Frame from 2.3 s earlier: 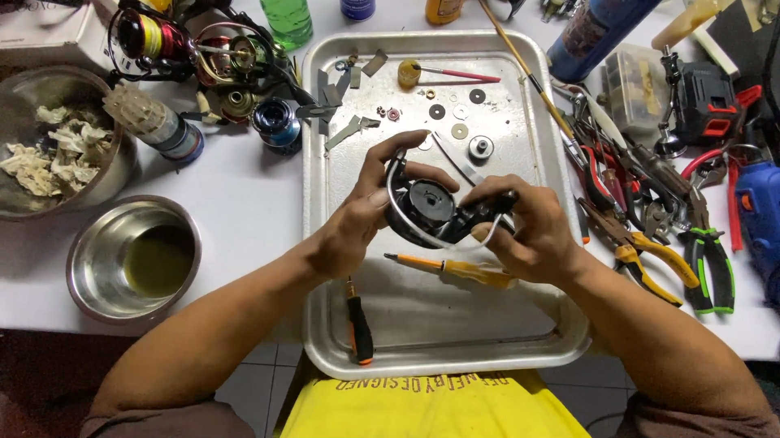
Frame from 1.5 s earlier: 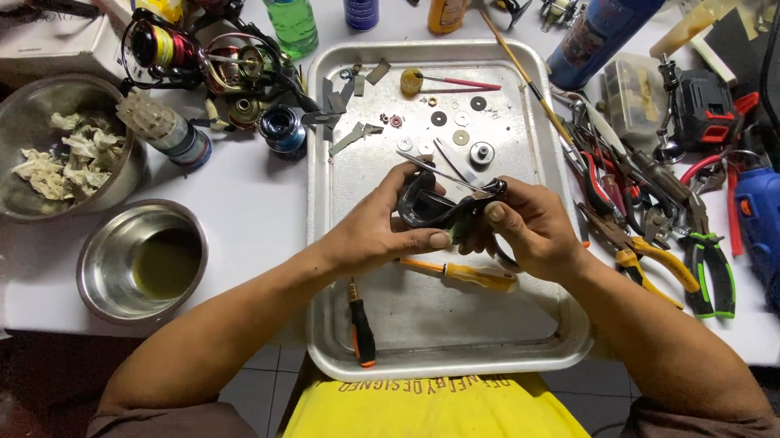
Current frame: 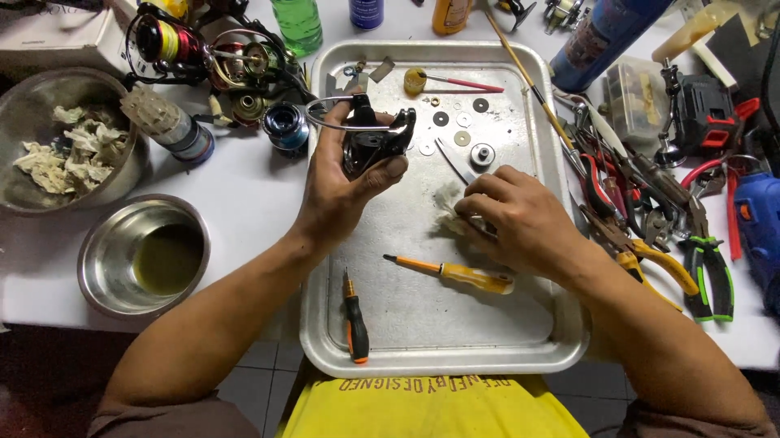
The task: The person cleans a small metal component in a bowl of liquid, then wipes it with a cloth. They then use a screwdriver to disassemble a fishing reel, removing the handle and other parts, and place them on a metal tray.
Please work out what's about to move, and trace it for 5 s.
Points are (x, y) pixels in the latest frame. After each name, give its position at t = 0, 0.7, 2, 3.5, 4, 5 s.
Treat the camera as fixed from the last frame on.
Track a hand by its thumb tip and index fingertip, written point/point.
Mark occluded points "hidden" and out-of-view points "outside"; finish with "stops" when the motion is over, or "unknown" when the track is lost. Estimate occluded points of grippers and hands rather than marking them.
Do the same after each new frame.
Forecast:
black reel rotor with wire bail: (372, 140) (357, 135) (349, 135) (369, 139) (363, 133) (356, 135)
black-handled scissors: (463, 174) (463, 174) (463, 174) (675, 124) (640, 191) (640, 191)
crumpled white wiping cloth: (453, 217) (452, 214) (493, 180) stops
small round metal bearing: (483, 155) (483, 155) (494, 116) stops
left hand: (396, 165)/(363, 98) (390, 157)/(340, 80) (385, 160)/(322, 75) (402, 166)/(355, 87) (396, 161)/(342, 75) (391, 163)/(332, 73)
right hand: (457, 224)/(461, 209) (465, 234)/(449, 219) (481, 128)/(503, 97) (649, 140)/(680, 121) (528, 260)/(538, 230) (460, 205)/(474, 203)

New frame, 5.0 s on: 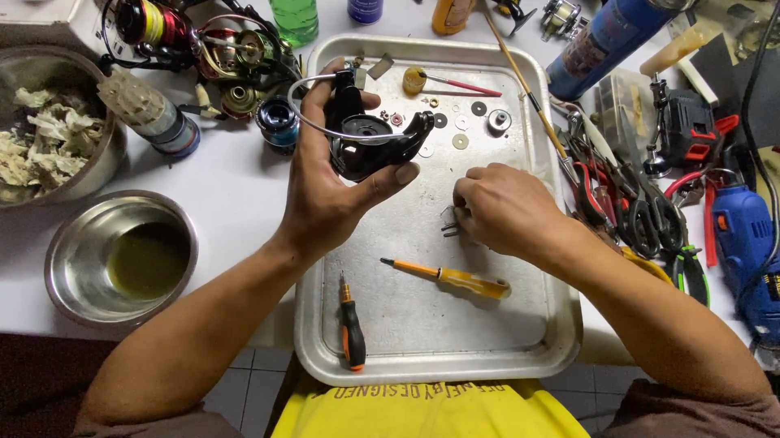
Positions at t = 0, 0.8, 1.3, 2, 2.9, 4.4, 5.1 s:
yellow screwdriver: (453, 277) (453, 277) (453, 277) (453, 277) (516, 214) (502, 205) (490, 210)
left hand: (406, 168)/(344, 70) (398, 163)/(332, 62) (399, 166)/(330, 63) (392, 157)/(357, 85) (407, 181)/(355, 96) (412, 173)/(319, 62) (413, 172)/(324, 71)
right hand: (459, 208)/(473, 208) (443, 120)/(447, 119) (447, 130)/(453, 132) (468, 239)/(479, 239) (525, 236)/(520, 213) (503, 226)/(507, 192) (483, 232)/(476, 190)

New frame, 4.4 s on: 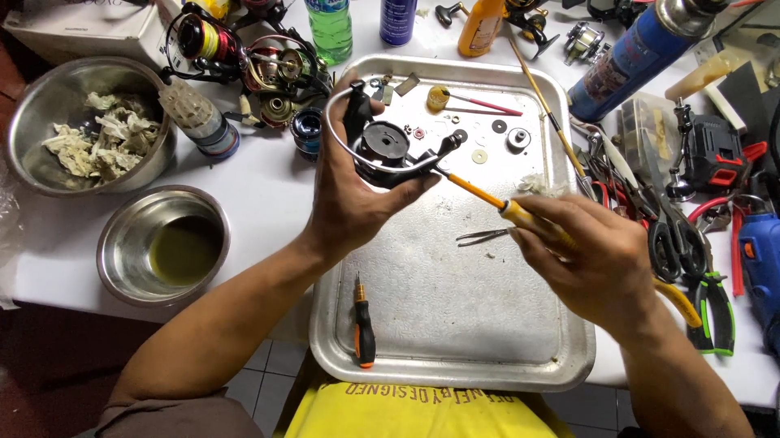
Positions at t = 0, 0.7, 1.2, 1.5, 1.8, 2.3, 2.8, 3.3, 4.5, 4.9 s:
black reel rotor with wire bail: (390, 146) (392, 151) (390, 148) (396, 157) (395, 154) (396, 156) (395, 159) (401, 161) stops
yellow screwdriver: (514, 213) (505, 218) (507, 215) (501, 235) (487, 205) (502, 226) (506, 237) (504, 236) (504, 242) (493, 235)
left hand: (429, 179)/(351, 77) (431, 179)/(355, 85) (430, 172)/(355, 86) (436, 185)/(358, 91) (435, 181)/(357, 91) (437, 183)/(359, 89) (433, 191)/(354, 93) (440, 193)/(363, 96) stops
right hand: (515, 234)/(520, 201) (496, 239)/(491, 199) (499, 240)/(502, 189) (501, 240)/(462, 227) (497, 219)/(489, 194) (497, 241)/(482, 204) (517, 231)/(478, 215) (502, 240)/(474, 216) (510, 231)/(469, 228) (488, 243)/(469, 219)

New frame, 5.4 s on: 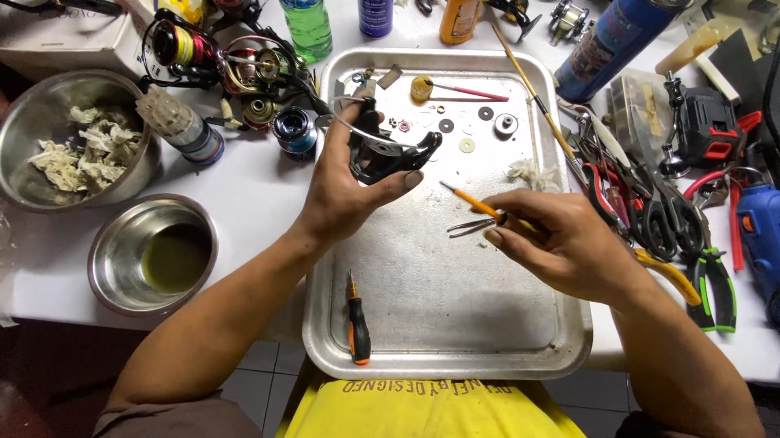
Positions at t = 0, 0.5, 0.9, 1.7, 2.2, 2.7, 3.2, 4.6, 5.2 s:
black reel rotor with wire bail: (386, 152) (410, 180) (436, 207) (438, 221) (418, 195) (406, 195) (408, 202) (393, 194) (392, 187)
yellow screwdriver: (502, 218) (520, 205) (514, 208) (499, 230) (518, 207) (505, 216) (505, 219) (480, 217) (475, 215)
left hand: (412, 174)/(366, 93) (417, 210)/(401, 112) (462, 250)/(412, 126) (458, 271)/(473, 187) (440, 216)/(459, 205) (416, 189)/(442, 197) (412, 193)/(437, 208) (423, 210)/(417, 225) (414, 200)/(413, 229)
right hand: (491, 236)/(485, 220) (499, 226)/(496, 185) (489, 229)/(485, 211) (471, 251)/(467, 223) (504, 230)/(518, 194) (500, 235)/(492, 201) (501, 235)/(495, 210) (499, 243)/(475, 207) (499, 241)/(469, 206)

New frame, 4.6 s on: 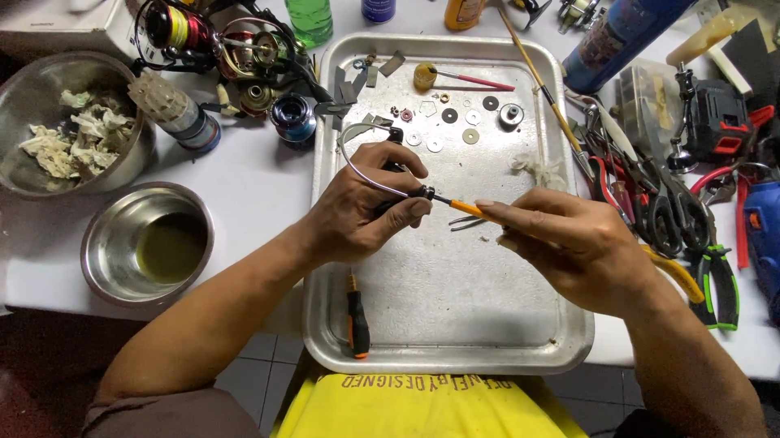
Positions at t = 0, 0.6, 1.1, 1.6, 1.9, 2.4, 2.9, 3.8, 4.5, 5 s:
black reel rotor with wire bail: (396, 189) (395, 181) (396, 180) (400, 182) (401, 187) (410, 195) (415, 201) (420, 204) (424, 211) (425, 213)
yellow screwdriver: (485, 214) (480, 212) (476, 206) (482, 207) (492, 212) (491, 210) (486, 215) (477, 216) (485, 229) (494, 233)
left hand: (427, 207)/(421, 221) (418, 196)/(416, 225) (418, 196)/(420, 221) (422, 193)/(419, 223) (428, 202)/(427, 222) (440, 217)/(448, 201) (444, 221)/(452, 203) (449, 219)/(439, 229) (454, 232)/(444, 232) (455, 235)/(444, 237)
right hand: (504, 241)/(481, 204) (504, 239)/(475, 202) (538, 220)/(478, 203) (494, 224)/(485, 202) (495, 230)/(489, 195) (500, 208)/(507, 210) (488, 215)/(499, 217) (480, 216)/(469, 215) (484, 228)/(484, 234) (484, 226)/(484, 231)

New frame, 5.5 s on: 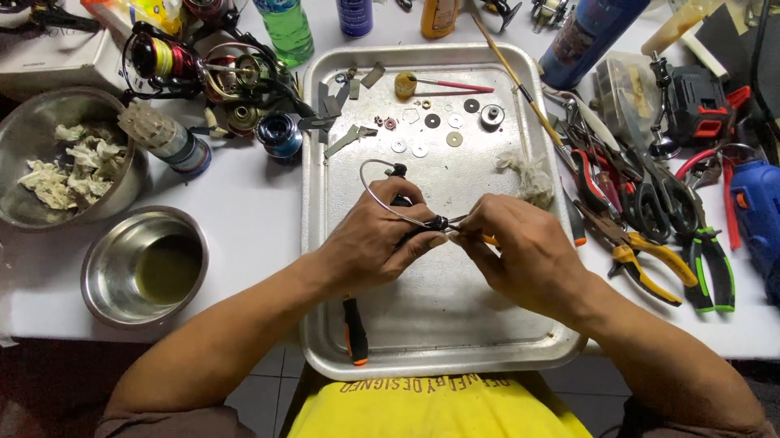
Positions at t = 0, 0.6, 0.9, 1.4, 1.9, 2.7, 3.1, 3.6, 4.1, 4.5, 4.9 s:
black reel rotor with wire bail: (411, 215) (417, 220) (416, 220) (426, 234) (432, 229) (423, 219) (400, 211) (388, 201) (384, 193) (377, 186) (367, 178)
yellow screwdriver: (485, 237) hidden hidden hidden hidden hidden (488, 246) (494, 209) (482, 220) (478, 219) (471, 203)
left hand: (441, 235)/(431, 237) (433, 233)/(427, 252) (429, 231)/(425, 255) (424, 245)/(429, 265) (448, 264)/(444, 214) (438, 236)/(447, 202) (421, 219)/(428, 186) (406, 209)/(413, 178) (406, 197)/(405, 175) (402, 191)/(398, 166) (394, 179)/(387, 153)
right hand: (463, 229)/(465, 231) (457, 224)/(445, 223) (453, 228)/(445, 225) (447, 238)/(440, 221) (465, 222)/(460, 204) (465, 219)/(464, 192) (491, 217)/(465, 228) (486, 217)/(470, 197) (469, 234)/(458, 193) (470, 240)/(465, 200) (476, 223)/(453, 188)

